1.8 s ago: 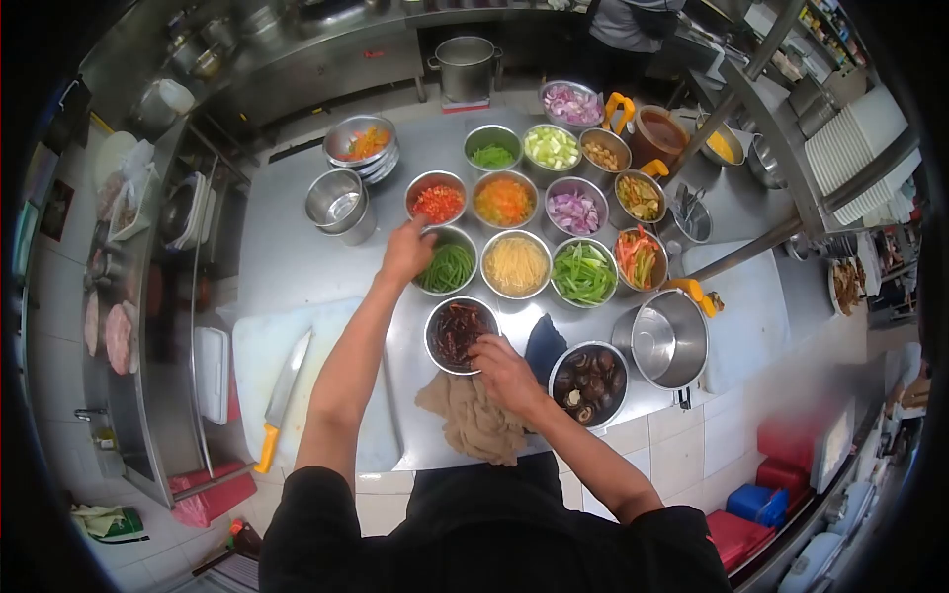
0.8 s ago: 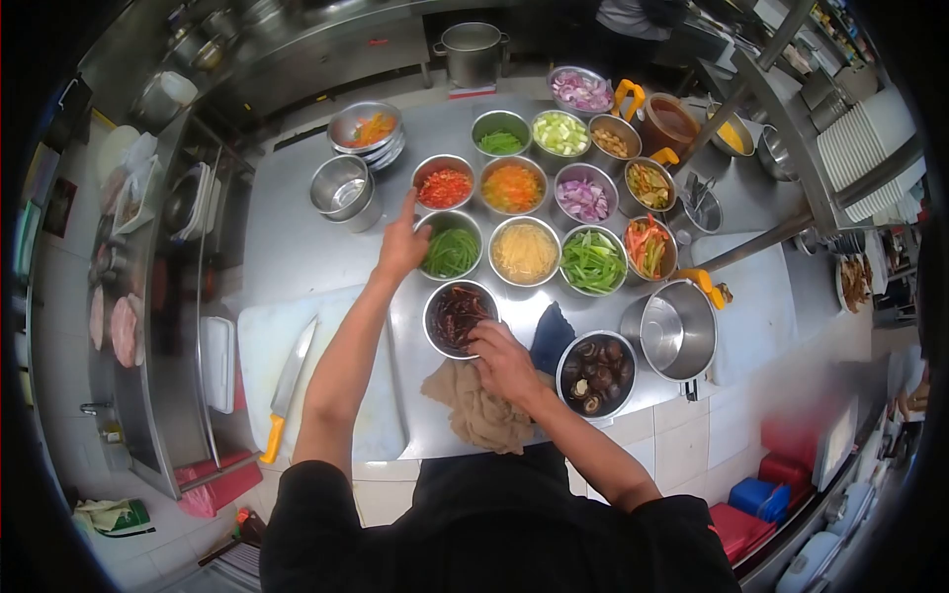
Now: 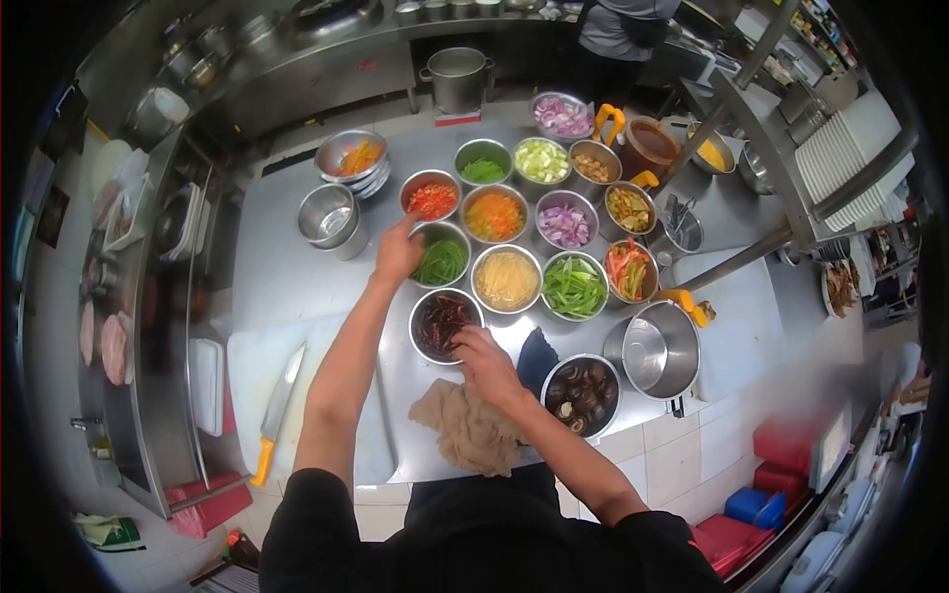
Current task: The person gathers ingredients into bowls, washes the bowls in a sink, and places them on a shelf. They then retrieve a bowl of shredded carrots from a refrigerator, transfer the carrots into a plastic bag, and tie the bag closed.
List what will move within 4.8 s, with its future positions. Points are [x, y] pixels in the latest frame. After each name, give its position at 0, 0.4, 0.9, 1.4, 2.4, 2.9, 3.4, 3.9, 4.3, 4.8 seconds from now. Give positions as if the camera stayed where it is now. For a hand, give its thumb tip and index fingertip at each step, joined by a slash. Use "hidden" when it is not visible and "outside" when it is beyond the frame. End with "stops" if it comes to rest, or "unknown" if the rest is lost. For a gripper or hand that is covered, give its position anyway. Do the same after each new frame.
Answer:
steel container of dried chilies: [446, 325] [433, 309] stops
empty straight-sided steel container: [328, 213] [328, 213] [325, 209] [313, 260] [290, 280] stops
empty straight-sided steel container: [344, 242] [344, 242] [338, 260] [333, 278] hidden hidden [319, 294] stops
steel bowl of orange pepper strips: [350, 154] [350, 154] [350, 154] [350, 154] [355, 195] [429, 187] [639, 265] stops
steel bowl of mixed pepper pieces: hidden hidden hidden hidden hidden hidden [417, 201] [363, 203] [358, 205] [355, 212]
left hand: [419, 233]/[420, 210] [417, 218]/[415, 196] [362, 203]/[351, 191] [294, 243]/[290, 251] [331, 197]/[338, 196] [388, 189]/[403, 199] [622, 247]/[605, 246] [339, 203]/[320, 207] [335, 200]/[316, 203] [329, 211]/[320, 210]
right hand: [465, 360]/[456, 353] [454, 344]/[446, 336] [447, 354]/[447, 338] [468, 357]/[470, 349] [494, 383]/[496, 375] [531, 391]/[536, 382] [592, 392]/[596, 384] [568, 365]/[571, 356] [479, 357]/[482, 349] [356, 225]/[359, 191]

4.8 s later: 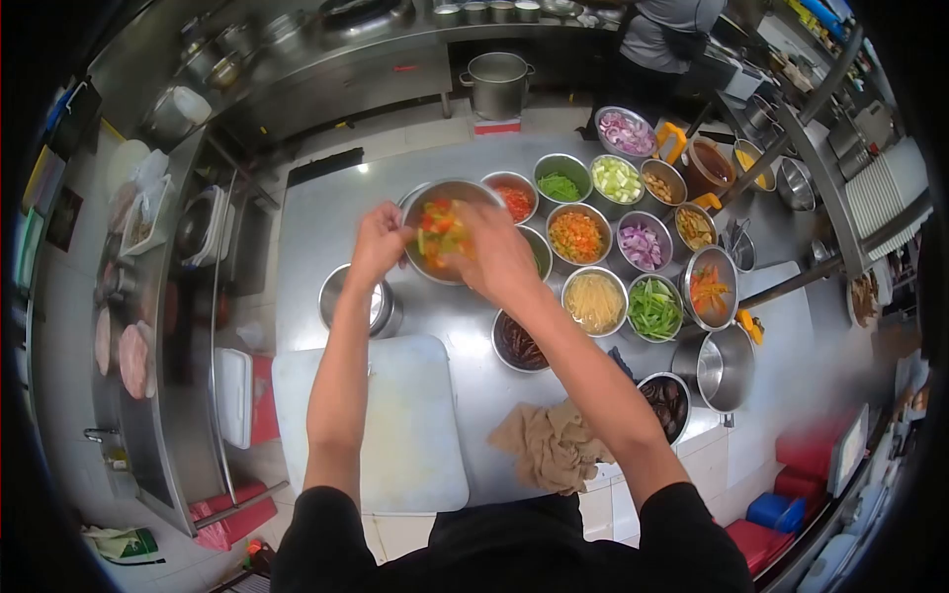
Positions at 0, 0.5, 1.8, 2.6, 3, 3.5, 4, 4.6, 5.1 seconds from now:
steel bowl of mixed pepper pieces: [449, 230] [559, 253] [701, 216] stops
steel bowl for sliced green vegetables: hidden [447, 221] [430, 212] [592, 323] [611, 322] [564, 324] [561, 335] [565, 339] [545, 363]
handful of sliced green vegetables: hidden [448, 226] [430, 214] [582, 330] [668, 288] [649, 303] stops
left hand: [412, 227]/[401, 225] [522, 249]/[512, 248] [395, 201]/[392, 195] [561, 308]/[554, 298] [582, 311]/[574, 302] [530, 323]/[521, 318] [529, 346]/[515, 342] [531, 347]/[521, 345] [504, 379]/[492, 387]
right hand: [458, 246]/[462, 208] [566, 260]/[563, 229] [558, 331]/[564, 303] [610, 327]/[601, 316] [683, 293]/[684, 277] [663, 318]/[666, 300] [548, 344]/[545, 321] [661, 298]/[661, 284] [512, 427]/[526, 396]

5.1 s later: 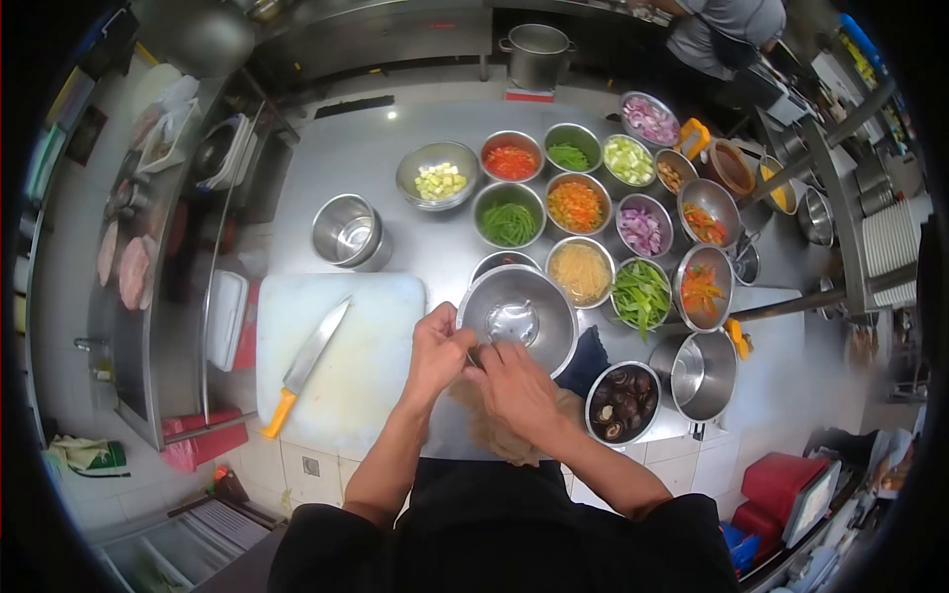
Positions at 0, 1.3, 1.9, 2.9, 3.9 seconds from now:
steel bowl for sliced green vegetables: [516, 322] [408, 369] stops
steel bowl for diced zucchini: [437, 175] [441, 177] [380, 119] [623, 127] [587, 86]
left hand: [470, 327]/[456, 332] [406, 166]/[401, 160] [346, 133]/[349, 128] [591, 129]/[590, 132] [556, 94]/[551, 92]
right hand: [466, 376]/[488, 348] [497, 363]/[498, 382] [471, 363]/[476, 369] [602, 147]/[604, 136] [614, 144]/[620, 136]

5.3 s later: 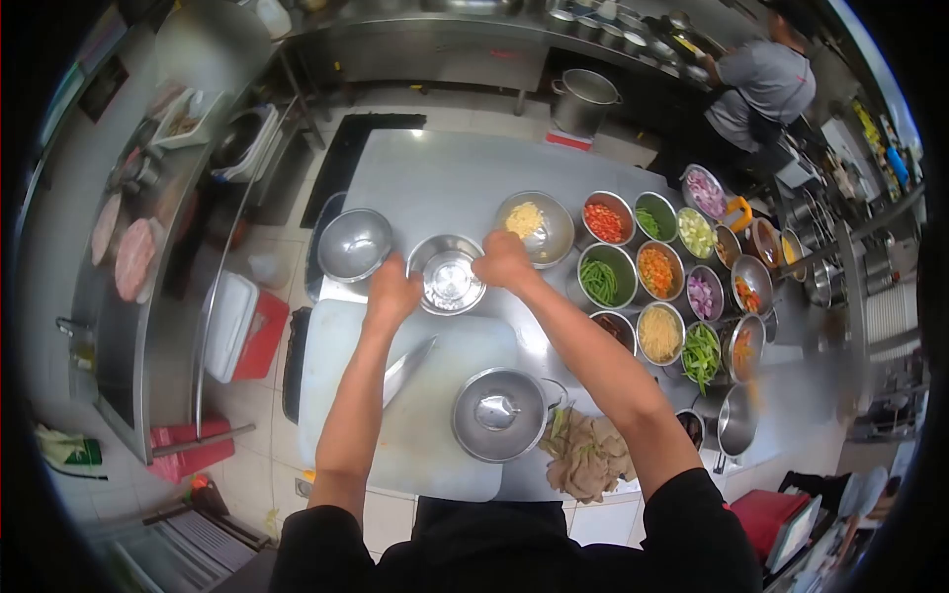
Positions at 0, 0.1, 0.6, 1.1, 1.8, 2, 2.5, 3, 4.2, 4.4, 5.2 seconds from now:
empty straight-sided steel container: [446, 274] [453, 277] [444, 267] [410, 430] [418, 444] [418, 444] [418, 444] [418, 444] [418, 444] hidden hidden
steel bowl for minced garlic: [534, 228] [534, 228] [534, 228] [531, 226] [441, 320] [418, 346] [338, 409] [321, 306] [268, 333] [310, 332] [306, 320]
small steel bowl with orange scraps: hidden hidden hidden hidden hidden hidden [372, 450] [306, 371] [298, 393] [294, 405] [308, 405]
left hand: [415, 272]/[403, 270] [419, 274]/[408, 268] [409, 265]/[411, 271] [379, 423]/[381, 428] [390, 307]/[430, 305] [364, 340]/[399, 337] [290, 428]/[333, 393] [277, 385]/[293, 373] [288, 407]/[280, 387] [282, 417]/[277, 403] [296, 418]/[295, 411]
right hand: [487, 264]/[489, 261] [491, 266]/[493, 262] [480, 259]/[485, 258] [537, 268]/[532, 261] [482, 371]/[470, 367] [463, 397]/[449, 392] [413, 459]/[397, 473] [363, 363]/[346, 367] [269, 336]/[273, 323] [288, 323]/[310, 314] [290, 301]/[304, 304]

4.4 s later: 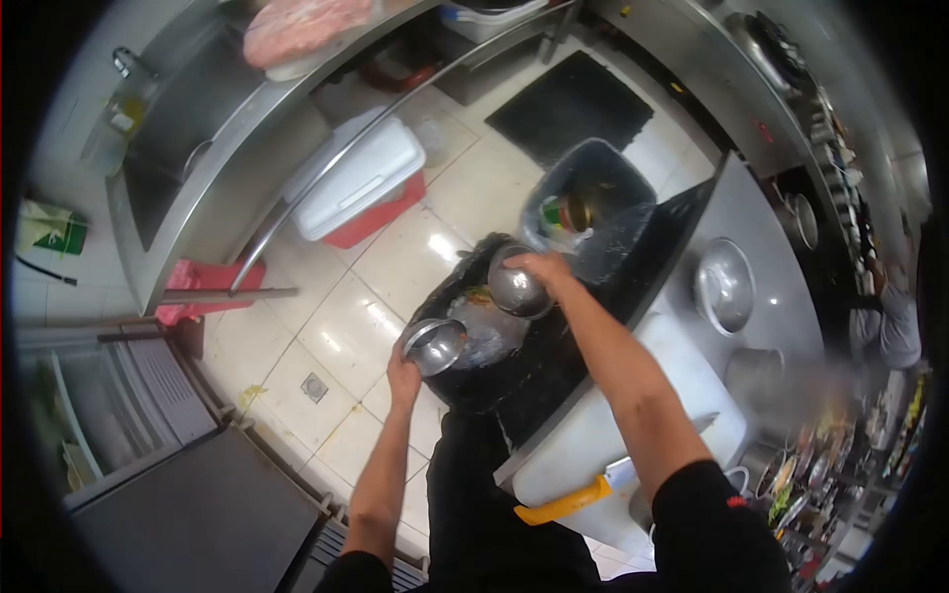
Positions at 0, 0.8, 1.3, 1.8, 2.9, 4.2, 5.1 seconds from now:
steel bowl for minced garlic: [520, 280] [491, 247] [375, 254] [193, 157] [167, 171] [160, 152] [183, 112]
small steel bowl with orange scraps: [433, 347] [454, 359] [378, 306] hidden hidden hidden hidden
plastic-wrapped slab of raw meat: [307, 27] [307, 27] [307, 27] [307, 27] [307, 27] outside outside
left hand: [407, 353]/[405, 330] [428, 365]/[425, 353] [346, 306]/[373, 309] [180, 186]/[191, 182] [162, 184]/[168, 186] [156, 172]/[162, 171] [171, 124]/[173, 141]
right hand: [512, 258]/[532, 259] [500, 218]/[500, 228] [378, 278]/[384, 273] [158, 217]/[143, 197] [189, 137]/[197, 102] outside [189, 133]/[176, 127]

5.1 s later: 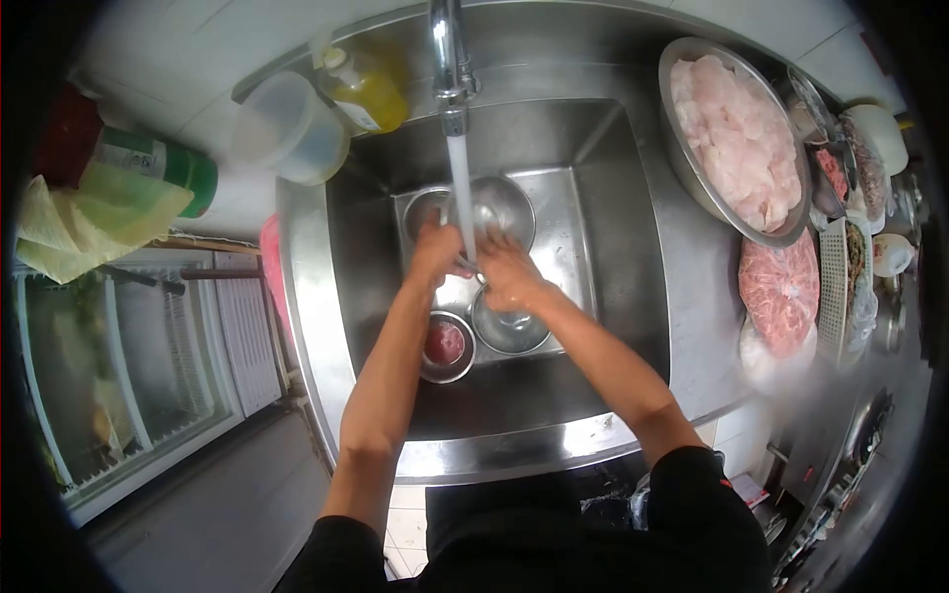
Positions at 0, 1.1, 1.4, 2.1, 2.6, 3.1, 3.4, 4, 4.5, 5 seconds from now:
steel bowl for minced garlic: [492, 219] [594, 275] [574, 264] [481, 219] [443, 251] [417, 308] [306, 255] [287, 232] stops
small steel bowl with orange scraps: hidden [482, 246] [476, 269] [455, 307] [448, 295] hidden hidden hidden hidden hidden
steel bowl with murky residue: [427, 212] [427, 212] [427, 212] [427, 212] [427, 212] [438, 222] [448, 234] [487, 273] [481, 228] [368, 342]
left hand: [463, 225]/[437, 213] [450, 255]/[451, 240] [452, 261]/[450, 238] [441, 321]/[440, 336] [402, 269]/[398, 258] [387, 330]/[382, 283] [290, 288]/[286, 274] [470, 229]/[468, 214] [447, 240]/[459, 241] [329, 367]/[310, 328]
right hand: [485, 263]/[468, 233] [607, 258]/[604, 260] [564, 273]/[568, 263] [496, 264]/[477, 247] [475, 307]/[459, 298] [443, 254]/[444, 223] [458, 262]/[459, 259] [506, 247]/[492, 258] [469, 269]/[468, 231] [448, 377]/[417, 358]

